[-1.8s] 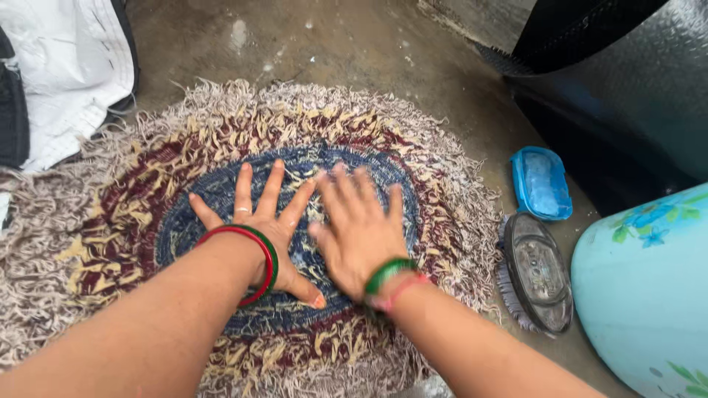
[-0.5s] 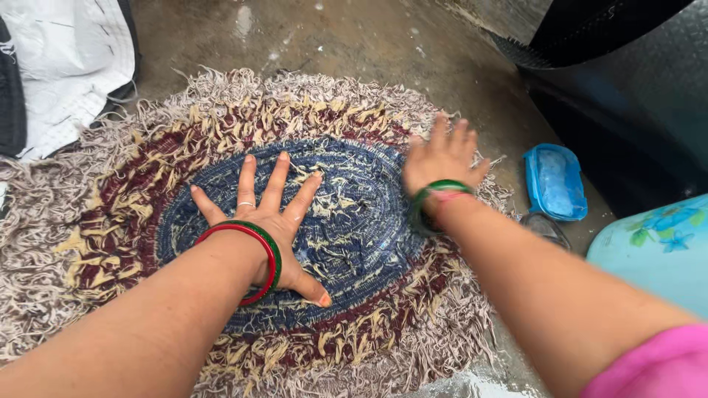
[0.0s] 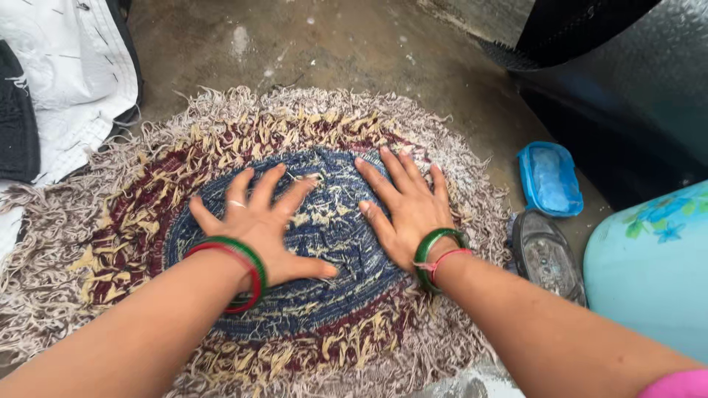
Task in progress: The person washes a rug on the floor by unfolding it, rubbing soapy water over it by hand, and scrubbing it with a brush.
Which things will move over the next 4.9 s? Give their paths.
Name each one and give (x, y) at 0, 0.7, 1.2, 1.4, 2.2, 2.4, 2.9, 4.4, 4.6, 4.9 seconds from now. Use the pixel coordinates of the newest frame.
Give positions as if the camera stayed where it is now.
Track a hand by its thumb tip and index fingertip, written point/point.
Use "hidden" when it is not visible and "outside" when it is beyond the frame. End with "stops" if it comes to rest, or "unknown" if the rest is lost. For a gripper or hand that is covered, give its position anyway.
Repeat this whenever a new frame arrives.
grey oval scrub brush: (548, 265) (548, 265) (548, 265) (548, 265) (548, 265) (548, 265) (548, 265) (375, 200) (343, 198) (415, 186)
left hand: (331, 289)/(305, 186) (281, 257)/(221, 160) (281, 261)/(217, 166) (336, 257)/(268, 163) (395, 283)/(345, 175) (388, 283)/(341, 178) (333, 268)/(316, 161) (341, 319)/(303, 195) (340, 323)/(295, 193) (340, 321)/(295, 190)
right hand: (366, 206)/(361, 162) (240, 211)/(232, 167) (313, 207)/(300, 169) (368, 179)/(367, 151) (502, 184)/(549, 155) (497, 188)/(538, 155) (442, 173)/(475, 140) (346, 219)/(364, 125) (320, 220)/(317, 153) (389, 191)/(398, 132)

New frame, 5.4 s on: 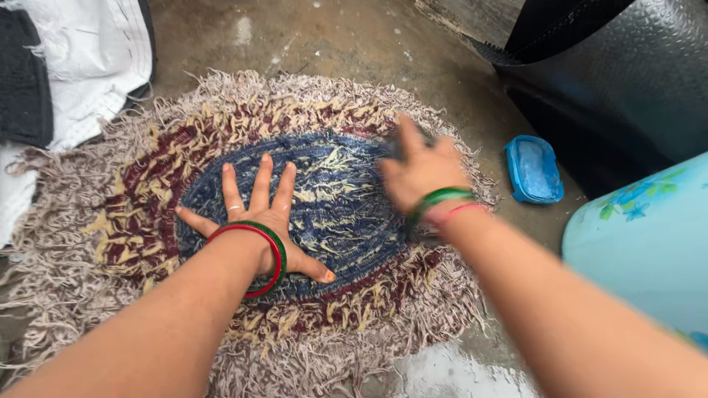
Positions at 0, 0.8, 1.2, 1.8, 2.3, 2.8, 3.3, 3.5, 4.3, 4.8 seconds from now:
grey oval scrub brush: (412, 166) (367, 200) (316, 191) (323, 166) (320, 168) (251, 151) (335, 154) (225, 199) (316, 134) (300, 120)
left hand: (328, 291)/(287, 167) (326, 293)/(288, 169) (326, 294)/(286, 172) (326, 295)/(286, 175) (329, 292)/(293, 178) (219, 244)/(213, 138) (221, 246)/(215, 144) (210, 252)/(204, 144) (163, 273)/(160, 151) (168, 274)/(164, 149)
right hand: (386, 165)/(404, 115) (353, 212)/(351, 153) (306, 204)/(298, 142) (309, 180)/(306, 133) (311, 190)/(297, 135) (250, 168)/(243, 114) (324, 154)/(317, 96) (252, 227)/(216, 172) (301, 148)/(297, 100) (290, 127)/(286, 82)

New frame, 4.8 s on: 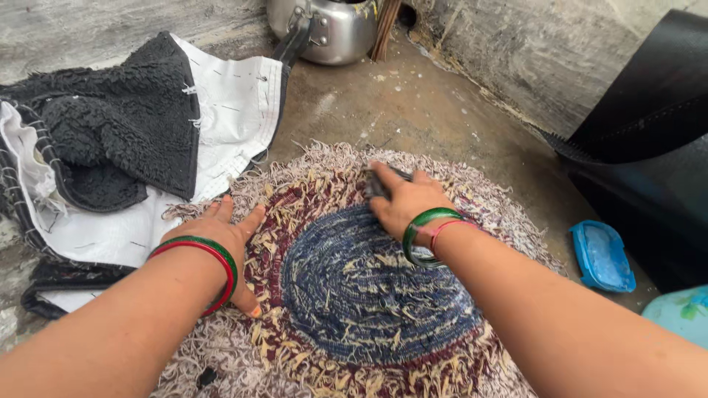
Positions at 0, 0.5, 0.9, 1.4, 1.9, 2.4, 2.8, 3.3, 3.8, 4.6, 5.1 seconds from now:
grey oval scrub brush: (395, 201) (374, 195) (280, 206) (290, 251) (287, 257) (386, 259) (379, 256) (370, 285) (397, 270) (485, 285) (495, 281)
left hand: (250, 323)/(260, 205) (252, 326)/(259, 204) (252, 328)/(259, 210) (250, 328)/(255, 205) (252, 318)/(257, 201) (255, 316)/(258, 201) (368, 343)/(328, 227) (359, 327)/(329, 218) (367, 339)/(321, 222) (364, 338)/(317, 223) (455, 359)/(428, 251)
right hand: (372, 199)/(371, 158) (355, 200)/(353, 159) (265, 223)/(245, 175) (276, 259)/(265, 205) (281, 265)/(270, 208) (359, 267)/(362, 206) (357, 266)/(361, 204) (346, 291)/(350, 230) (374, 284)/(378, 216) (464, 294)/(463, 228) (465, 284)/(483, 220)

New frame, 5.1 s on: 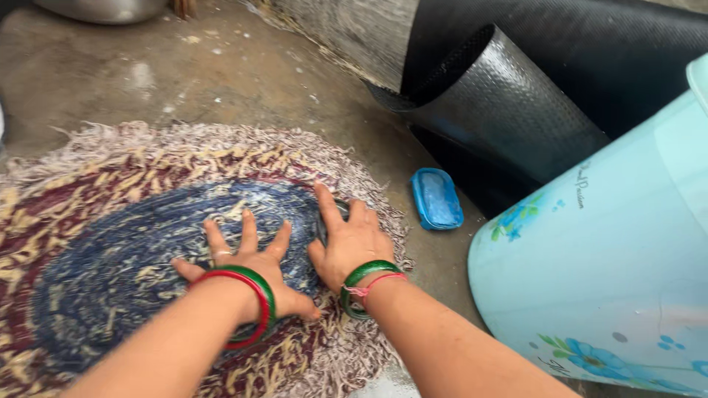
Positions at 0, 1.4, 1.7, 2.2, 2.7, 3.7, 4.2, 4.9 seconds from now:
grey oval scrub brush: (341, 238) (368, 231) (309, 251) (322, 239) (253, 244) (239, 241) (140, 233) outside
left hand: (309, 323)/(280, 222) (325, 331)/(288, 217) (326, 327)/(289, 219) (330, 329)/(290, 213) (250, 294)/(230, 190) (151, 331)/(131, 221) (145, 237)/(115, 189) (28, 252)/(17, 177)
right hand: (312, 247)/(322, 181) (352, 237)/(341, 183) (316, 261)/(302, 205) (308, 255)/(289, 196) (237, 269)/(229, 196) (206, 213)/(234, 166) (188, 315)/(205, 198) (179, 358)/(202, 206)

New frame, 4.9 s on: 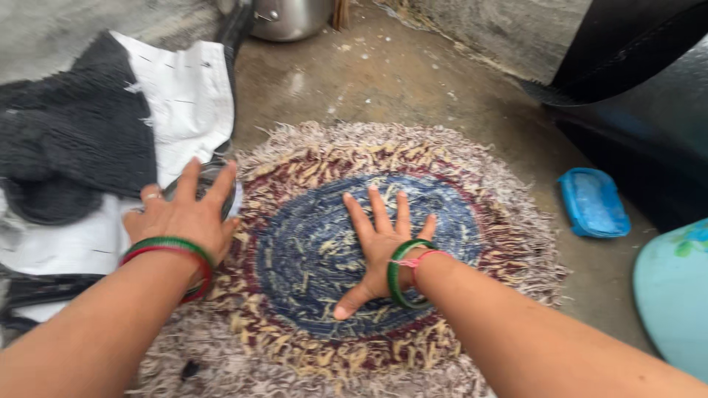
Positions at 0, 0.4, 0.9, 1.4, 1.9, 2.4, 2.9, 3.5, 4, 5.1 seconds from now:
grey oval scrub brush: (208, 205) (281, 217) (262, 229) (178, 209) (208, 191) (241, 176) (227, 202) (217, 220) (238, 214) (285, 185)
left hand: (236, 221)/(230, 164) (319, 242)/(327, 186) (296, 251)/(301, 193) (235, 227)/(244, 173) (239, 204)/(237, 157) (267, 193)/(273, 147) (258, 221)/(260, 173) (255, 231)/(256, 179) (265, 230)/(267, 182) (310, 206)/(318, 162)

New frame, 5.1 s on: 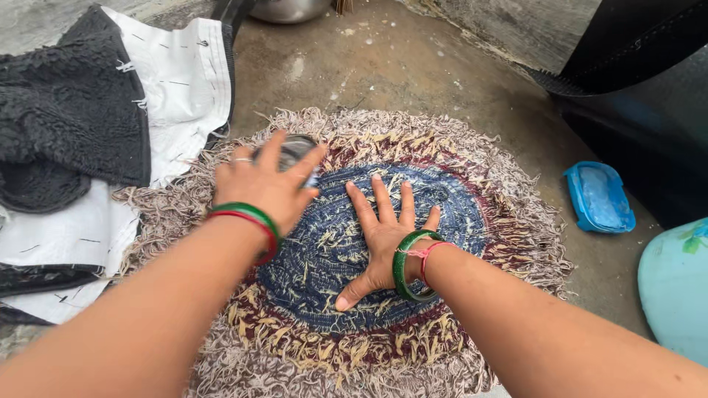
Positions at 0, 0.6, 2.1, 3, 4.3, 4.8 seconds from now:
grey oval scrub brush: (288, 175) (240, 206) (212, 186) (233, 171) (395, 186) (388, 192)
left hand: (313, 196)/(322, 150) (276, 224)/(279, 172) (238, 202)/(245, 156) (275, 151)/(183, 115) (354, 293)/(281, 186) (352, 293)/(279, 183)
right hand: (342, 316)/(354, 186) (344, 315)/(354, 185) (343, 313)/(352, 182) (346, 286)/(354, 183) (377, 203)/(359, 150) (374, 203)/(351, 149)

